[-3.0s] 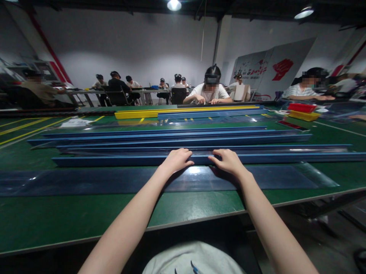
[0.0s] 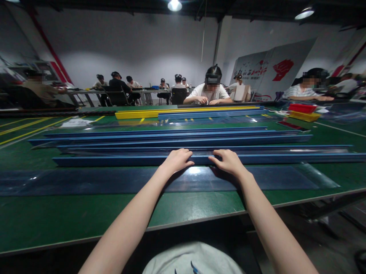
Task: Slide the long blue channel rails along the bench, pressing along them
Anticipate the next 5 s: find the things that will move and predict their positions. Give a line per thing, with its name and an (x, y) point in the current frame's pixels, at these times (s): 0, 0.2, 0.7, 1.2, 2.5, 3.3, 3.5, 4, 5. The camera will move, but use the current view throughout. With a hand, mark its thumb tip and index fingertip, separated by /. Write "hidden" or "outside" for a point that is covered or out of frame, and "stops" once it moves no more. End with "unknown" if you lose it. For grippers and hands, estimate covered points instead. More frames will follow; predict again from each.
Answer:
long blue channel rail: (206, 160) (206, 161) (206, 160) (206, 160) (205, 160) (206, 160) (207, 160) (218, 159) (220, 159)
right hand: (209, 157)/(214, 160) (209, 157)/(213, 160) (209, 157)/(214, 160) (209, 157)/(214, 161) (208, 158)/(212, 159) (203, 159)/(207, 158) (203, 158)/(208, 158) (212, 157)/(216, 158) (202, 159)/(205, 157)

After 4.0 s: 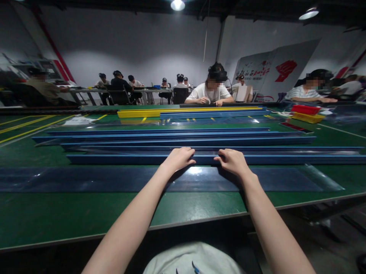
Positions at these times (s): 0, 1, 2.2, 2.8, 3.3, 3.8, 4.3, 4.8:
long blue channel rail: (221, 160) (223, 160) (234, 160) stops
right hand: (215, 157)/(219, 159) (205, 159)/(208, 158) (215, 158)/(219, 159) (210, 158)/(210, 156) (207, 159)/(206, 155) (207, 160)/(205, 155) (207, 159)/(207, 157) (208, 158)/(209, 158)

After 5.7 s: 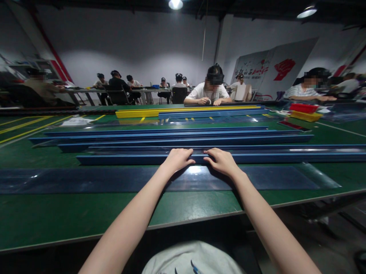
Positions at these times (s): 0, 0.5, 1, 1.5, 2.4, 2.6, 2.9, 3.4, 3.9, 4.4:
right hand: (205, 158)/(204, 154) (205, 158)/(208, 159) stops

